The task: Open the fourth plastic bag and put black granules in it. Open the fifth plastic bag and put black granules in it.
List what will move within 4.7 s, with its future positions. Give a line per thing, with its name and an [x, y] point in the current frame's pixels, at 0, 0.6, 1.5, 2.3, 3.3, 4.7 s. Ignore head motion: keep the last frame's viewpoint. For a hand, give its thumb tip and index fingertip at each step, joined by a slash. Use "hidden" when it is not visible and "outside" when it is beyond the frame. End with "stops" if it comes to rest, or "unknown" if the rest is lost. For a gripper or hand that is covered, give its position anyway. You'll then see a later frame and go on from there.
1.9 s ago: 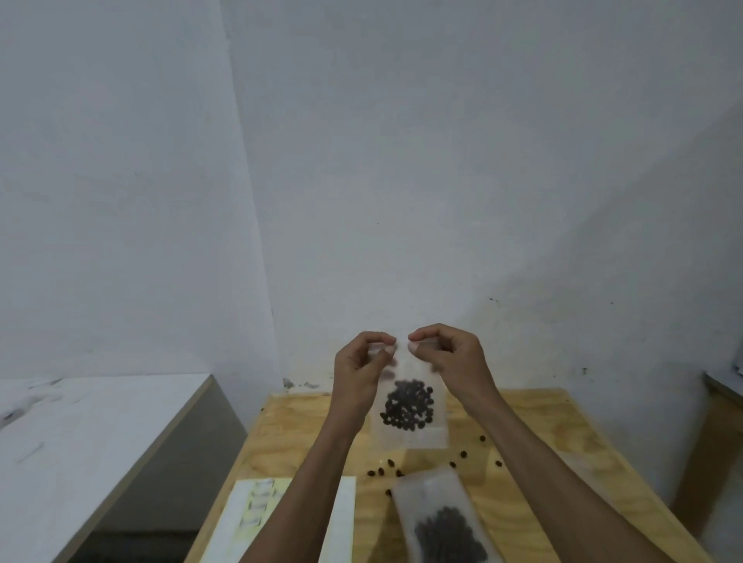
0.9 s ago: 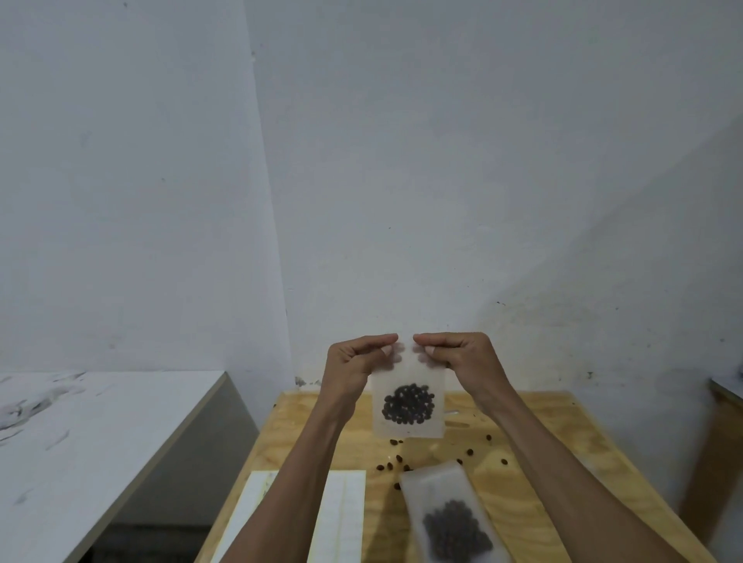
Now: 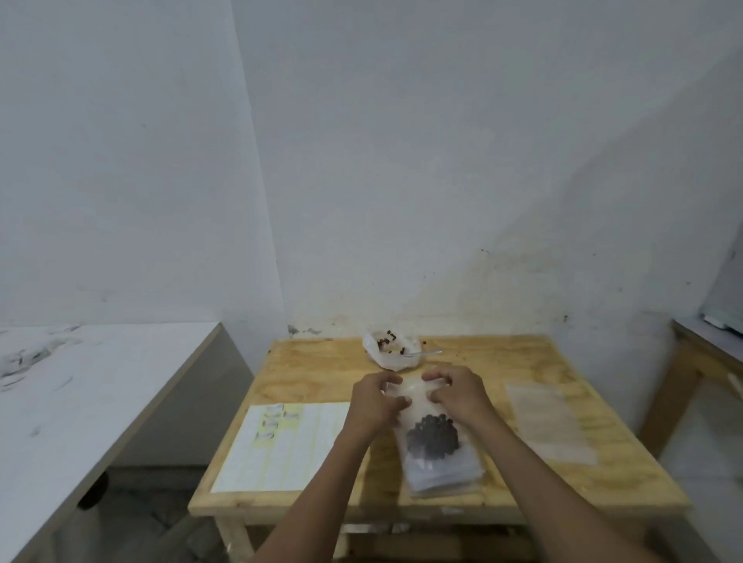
clear zip bag: [549, 423] [549, 423] [559, 425] [446, 334] [357, 327] [378, 316]
left hand: [407, 400]/[400, 383] [428, 384]/[418, 369] [517, 391]/[527, 387] [425, 315]/[437, 303] [357, 316]/[360, 309] [369, 317]/[379, 304]
right hand: [429, 394]/[422, 376] [435, 387]/[434, 374] [562, 400]/[560, 395] [460, 310]/[461, 295] [367, 317]/[361, 312] [397, 306]/[386, 298]

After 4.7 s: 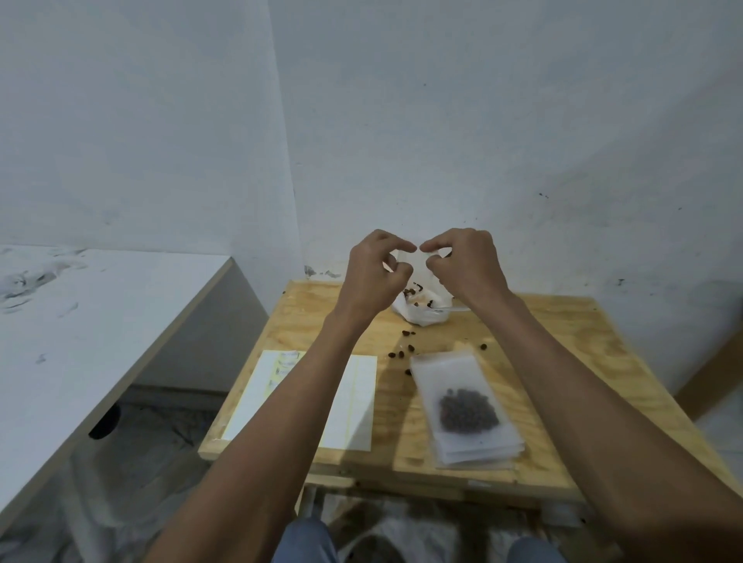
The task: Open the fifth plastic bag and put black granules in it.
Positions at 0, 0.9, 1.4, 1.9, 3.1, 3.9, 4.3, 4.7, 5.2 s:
clear zip bag: [417, 267] [420, 270] [420, 288] [392, 292] [403, 308] [416, 303] [417, 303] [415, 304] [400, 310]
metal spoon: [453, 309] [453, 309] [453, 309] [453, 309] [442, 294] [453, 297] [449, 304] [450, 303] [441, 305]
left hand: [402, 267]/[416, 252] [453, 284]/[412, 230] [450, 310]/[419, 248] [429, 297]/[394, 244] [434, 284]/[411, 256] [452, 306]/[429, 256] [451, 307]/[426, 256] [446, 306]/[420, 258] [436, 299]/[414, 260]
right hand: [438, 256]/[425, 245] [443, 264]/[423, 252] [452, 281]/[426, 260] [452, 266]/[449, 267] [459, 298]/[442, 294] [457, 299]/[446, 292] [445, 308]/[440, 305] [445, 309]/[435, 311] [456, 301]/[445, 302]

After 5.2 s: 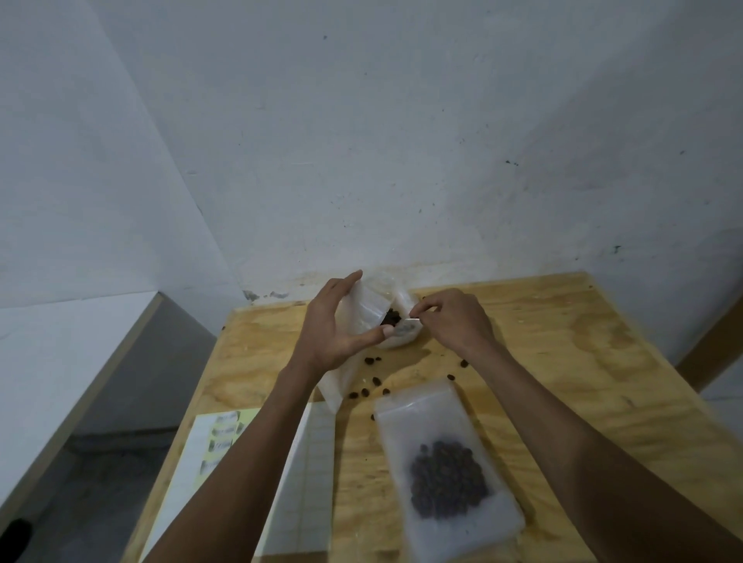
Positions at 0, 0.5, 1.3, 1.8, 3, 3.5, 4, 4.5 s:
clear zip bag: [352, 342] [342, 339] [347, 339] [352, 333] [340, 343] [350, 346] [368, 346] [373, 335]
metal spoon: [406, 319] [403, 315] [375, 305] [409, 312] [402, 299] [380, 304] [416, 327] [420, 336]
left hand: [392, 325]/[363, 273] [375, 304]/[353, 264] [395, 333]/[352, 269] [378, 289]/[370, 271] [383, 347]/[348, 279] [392, 331]/[343, 271] [410, 319]/[363, 262] [415, 306]/[374, 251]
right hand: [424, 312]/[410, 315] [428, 306]/[412, 311] [409, 287]/[390, 288] [438, 321]/[420, 315] [428, 296]/[440, 309] [413, 283]/[397, 290] [432, 323]/[419, 321] [431, 328]/[421, 333]

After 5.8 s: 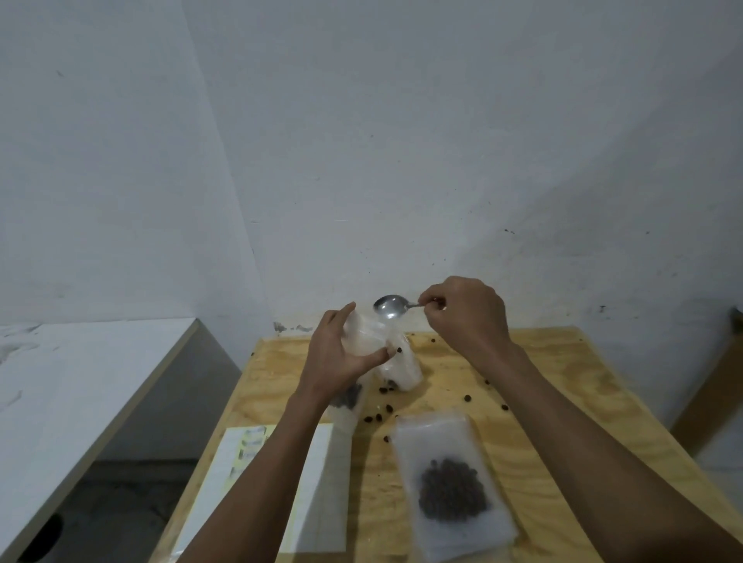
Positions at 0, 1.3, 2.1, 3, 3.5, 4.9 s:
clear zip bag: [356, 369] [359, 354] [357, 368] [376, 372] [367, 371] [379, 367]
metal spoon: [409, 305] [420, 358] [430, 359] [414, 328] [422, 352] [424, 363]
left hand: [392, 349]/[353, 302] [372, 313]/[376, 314] [383, 331]/[359, 300] [417, 361]/[378, 305] [382, 327]/[378, 322] [408, 329]/[390, 298]
right hand: [438, 298]/[422, 298] [439, 354]/[427, 361] [460, 353]/[450, 367] [443, 328]/[424, 323] [449, 362]/[434, 360] [445, 361]/[441, 371]

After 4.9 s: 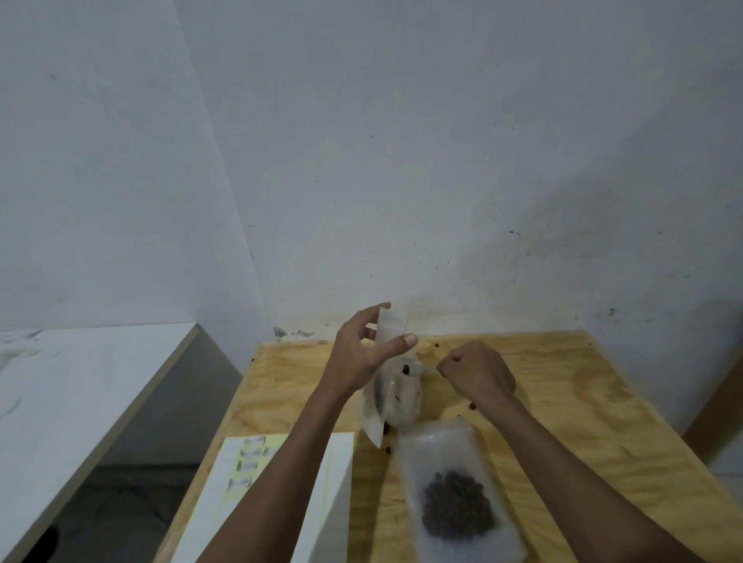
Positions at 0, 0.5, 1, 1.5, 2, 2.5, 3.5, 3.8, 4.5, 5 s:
clear zip bag: [381, 376] [374, 386] [362, 392] [372, 370] [372, 361] [400, 389] [396, 387] [381, 388] [379, 368] [365, 380]
metal spoon: [427, 370] [434, 328] [423, 336] [428, 389] [444, 381] [440, 381] [439, 388] [442, 386] [428, 391] [423, 387]
crumpled white plastic supply bag of granules: [403, 392] [403, 392] [403, 392] [414, 377] [420, 366] [429, 377] [422, 379] [418, 370] [402, 369] [402, 369]
left hand: [410, 337]/[392, 304] [411, 361]/[378, 313] [398, 357]/[367, 319] [384, 314]/[384, 323] [380, 302]/[374, 312] [433, 346]/[432, 342] [435, 355]/[416, 318] [408, 346]/[398, 324] [399, 322]/[400, 323] [387, 336]/[388, 338]
right hand: [449, 368]/[445, 378] [458, 329]/[457, 334] [445, 330]/[436, 328] [452, 392]/[433, 387] [466, 382]/[447, 376] [452, 381]/[439, 372] [452, 385]/[438, 384] [451, 381]/[445, 387] [437, 381]/[429, 384] [435, 378]/[426, 383]

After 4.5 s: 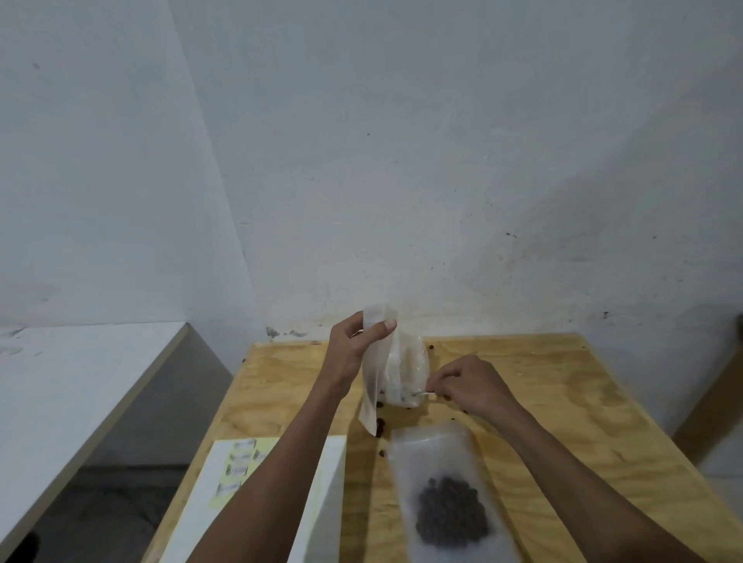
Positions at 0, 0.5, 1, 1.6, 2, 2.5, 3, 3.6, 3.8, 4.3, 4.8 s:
clear zip bag: [374, 370] [359, 383] [345, 397] [345, 396] [353, 381] [374, 376] [365, 386] [364, 391] [364, 392] [345, 392] [367, 366]
metal spoon: [423, 394] [418, 390] [420, 363] [406, 325] [410, 356] [419, 373] [422, 371] [425, 344] [417, 341] [418, 345] [414, 391]
left hand: [394, 324]/[395, 325] [382, 338]/[382, 340] [387, 375]/[365, 325] [382, 363]/[345, 320] [376, 335]/[373, 327] [411, 341]/[393, 310] [415, 373]/[395, 320] [403, 388]/[379, 328] [405, 383]/[378, 323] [378, 352]/[354, 319] [381, 315]/[387, 322]
right hand: [432, 383]/[423, 386] [430, 381]/[421, 386] [436, 357]/[429, 365] [438, 324]/[423, 321] [441, 364]/[427, 366] [431, 367]/[417, 368] [429, 369]/[427, 379] [449, 349]/[456, 358] [442, 339]/[447, 348] [447, 341]/[434, 345] [431, 386]/[417, 388]

